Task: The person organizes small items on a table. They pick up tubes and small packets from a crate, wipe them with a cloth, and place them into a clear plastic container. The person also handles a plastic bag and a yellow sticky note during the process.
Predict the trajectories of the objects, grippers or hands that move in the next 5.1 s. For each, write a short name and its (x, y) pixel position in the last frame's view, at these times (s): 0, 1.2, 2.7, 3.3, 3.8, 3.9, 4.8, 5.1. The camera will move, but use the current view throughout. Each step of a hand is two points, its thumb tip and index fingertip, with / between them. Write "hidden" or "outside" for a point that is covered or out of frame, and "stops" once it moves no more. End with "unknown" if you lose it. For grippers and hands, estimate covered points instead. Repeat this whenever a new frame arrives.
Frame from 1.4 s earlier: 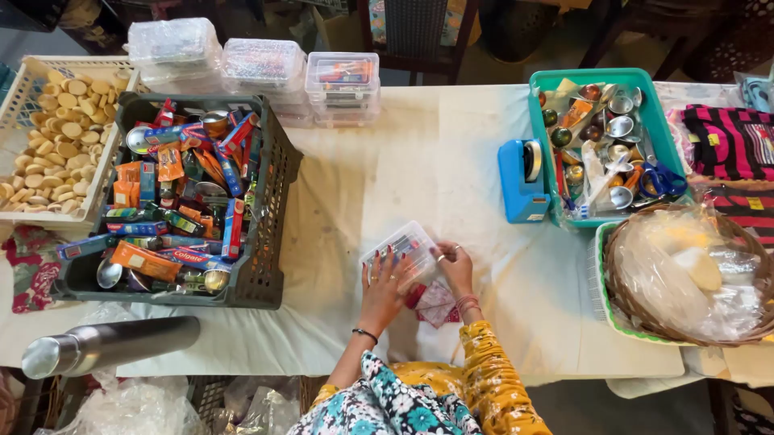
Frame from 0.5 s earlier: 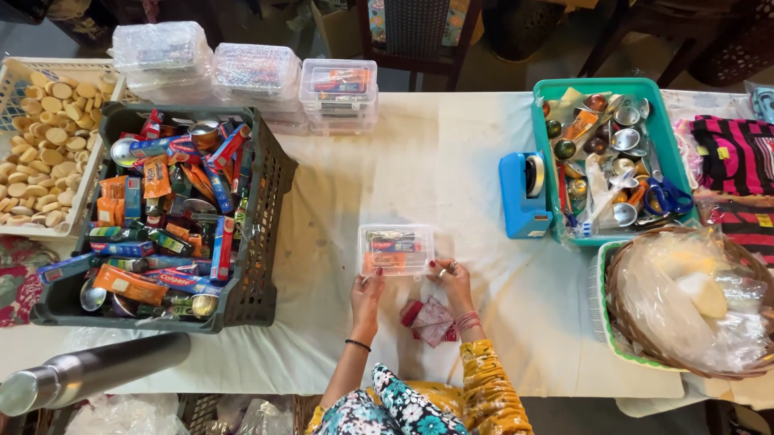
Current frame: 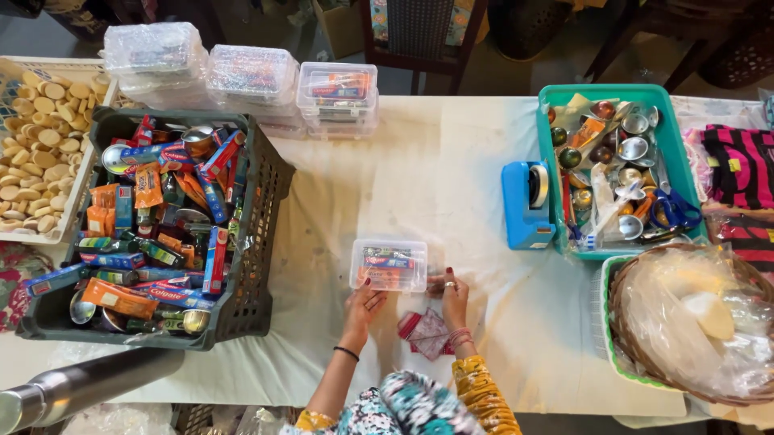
clear plastic box with hinged lid: (388, 265) (341, 94) (345, 82) (345, 82) (345, 82) (345, 82) (337, 78) (336, 81)
left hand: (364, 284)/(371, 279) (317, 114)/(324, 119) (220, 189)/(194, 171) (345, 55)/outside (352, 49)/outside (350, 45)/outside (359, 106)/(364, 89) (359, 113)/(364, 90)
right hand: (451, 269)/(431, 280) (442, 274)/(428, 284) (435, 275)/(423, 287) stops

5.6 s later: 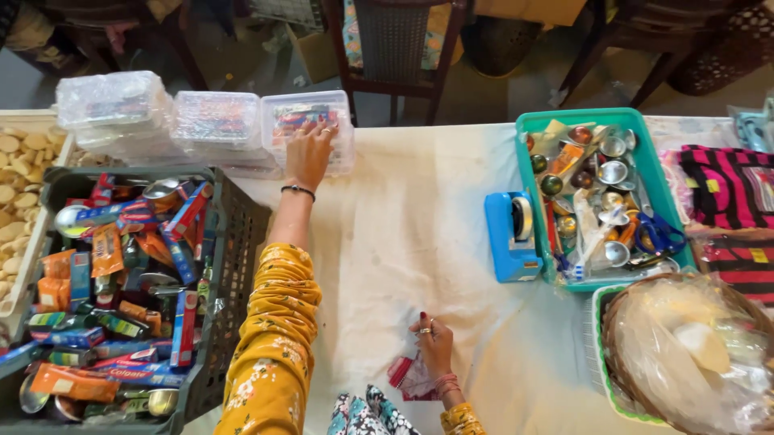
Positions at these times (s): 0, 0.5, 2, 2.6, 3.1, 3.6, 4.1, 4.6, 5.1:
left hand: (332, 146)/(335, 127) (325, 175)/(326, 133) (165, 291)/(156, 283) (175, 292)/(160, 283) (185, 289)/(172, 279) (177, 291)/(164, 268) (138, 258)/(92, 249) (117, 282)/(99, 281) (143, 286)/(117, 287)

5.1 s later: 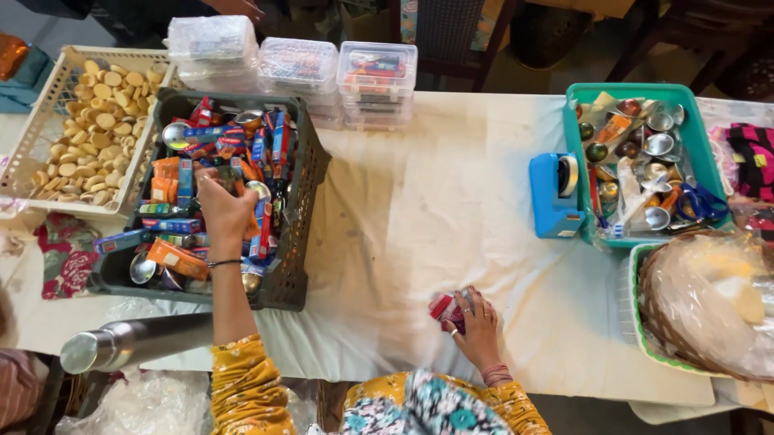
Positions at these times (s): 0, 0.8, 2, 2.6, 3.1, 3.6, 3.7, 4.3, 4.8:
red patterned cloth: (447, 308) (458, 314) (443, 246) (440, 286) (446, 294) (447, 298) (428, 306) (442, 295) (452, 286)
small dark green bottle: (225, 179) (388, 248) (425, 244) (444, 266) (444, 268) (435, 269) (431, 267) (435, 243) (441, 237)
left hand: (245, 183)/(225, 181) (398, 257)/(383, 247) (435, 237)/(440, 238) (440, 243)/(448, 240) (434, 239)/(444, 237) (424, 233)/(437, 228) (429, 244)/(440, 240) (443, 252)/(449, 248) (453, 253)/(461, 248)
right hand: (447, 323)/(458, 293) (465, 318)/(463, 297) (452, 259)/(454, 240) (455, 265)/(445, 261) (460, 275)/(443, 266) (460, 285)/(439, 288) (443, 282)/(423, 292) (459, 272)/(441, 267) (472, 265)/(456, 259)

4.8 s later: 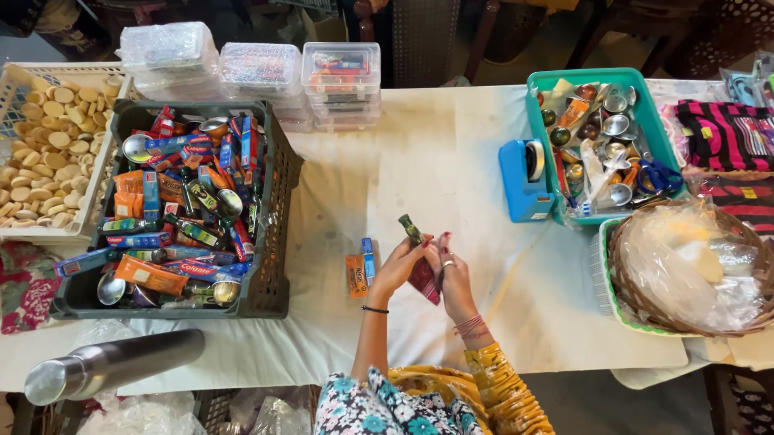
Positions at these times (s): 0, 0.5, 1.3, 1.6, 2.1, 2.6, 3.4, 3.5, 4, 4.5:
red patterned cloth: (427, 277) (434, 223) (444, 225) (455, 229) (437, 245) (427, 262) (431, 276) (433, 274) (453, 226) (465, 237)
small dark green bottle: (411, 230) (435, 246) (439, 248) (454, 252) (449, 238) (423, 268) (422, 254) (426, 254) (443, 234) (450, 271)
left hand: (424, 244)/(432, 239) (437, 268)/(428, 251) (443, 255)/(432, 268) (449, 265)/(444, 284) (441, 255)/(420, 270) (417, 237)/(423, 240) (411, 233)/(419, 219) (419, 239)/(430, 224) (442, 259)/(428, 260) (453, 287)/(445, 301)
right hand: (444, 254)/(428, 250) (451, 229)/(446, 213) (458, 227)/(451, 220) (469, 217)/(456, 206) (453, 239)/(435, 239) (434, 261)/(420, 271) (437, 253)/(419, 274) (436, 248)/(425, 273) (457, 222)/(439, 220) (470, 225)/(454, 232)

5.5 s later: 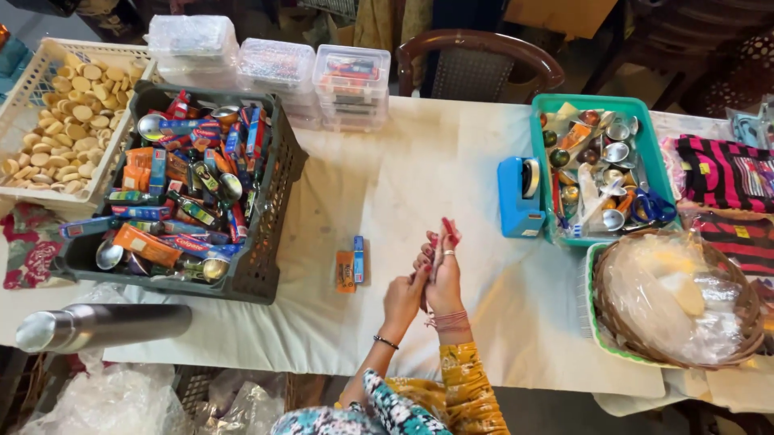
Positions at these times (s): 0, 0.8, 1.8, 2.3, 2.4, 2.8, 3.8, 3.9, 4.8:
red patterned cloth: (446, 237) (443, 242) (447, 248) (438, 235) (443, 239) (440, 245) (420, 243) (421, 252) (438, 234)
small dark green bottle: (428, 268) (435, 270) (312, 259) stops
small blue and red toothpaste box: (358, 260) (358, 260) (364, 259) (432, 272) (442, 272) (431, 281) (425, 222) (416, 226) (430, 261)
left hand: (426, 267)/(422, 294) (437, 272)/(437, 256) (365, 275)/(348, 273) (433, 288)/(422, 277) (432, 287)/(433, 284) (427, 291)/(423, 288) (428, 261)/(399, 253) (424, 263)/(391, 232) (430, 276)/(421, 268)
right hand: (449, 238)/(429, 240) (450, 238)/(437, 249) (478, 237)/(467, 220) (445, 236)/(437, 231) (458, 235)/(443, 230) (452, 238)/(441, 233) (431, 240)/(418, 235) (432, 241)/(421, 240) (446, 233)/(437, 232)

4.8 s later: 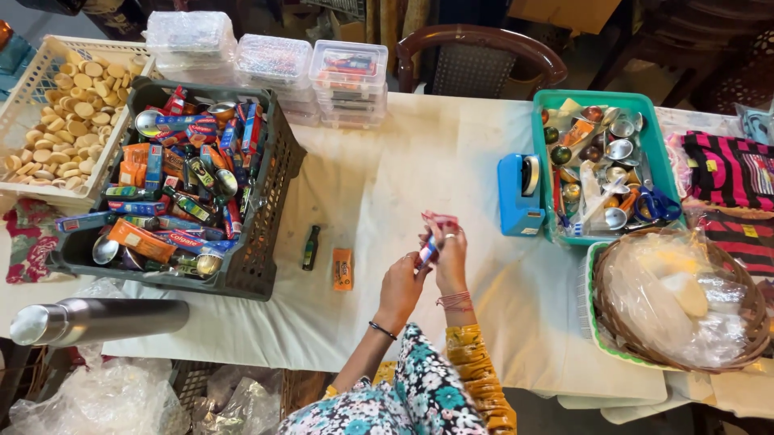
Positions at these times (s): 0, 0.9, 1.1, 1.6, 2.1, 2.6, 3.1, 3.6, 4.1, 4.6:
red patterned cloth: (439, 225) (425, 243) (435, 232) (456, 227) (434, 224) (409, 219) (455, 216) (449, 217) (452, 224) (417, 210)
small blue and red toothpaste box: (428, 251) (402, 224) (418, 245) (438, 258) (433, 250) (411, 204) (441, 256) (432, 252) (434, 261) (412, 245)
left hand: (429, 267)/(421, 259) (416, 250)/(385, 212) (414, 255)/(407, 238) (433, 274)/(430, 260) (432, 261)/(421, 243) (420, 242)/(390, 225) (438, 272)/(430, 259) (439, 268)/(426, 258) (435, 278)/(434, 279) (411, 237)/(414, 266)
right hand: (448, 224)/(438, 223) (425, 234)/(418, 227) (442, 227)/(435, 231) (452, 224)/(447, 217) (448, 220)/(437, 212) (430, 226)/(414, 223) (465, 221)/(455, 225) (449, 222)/(435, 220) (455, 219)/(441, 224) (427, 222)/(410, 226)

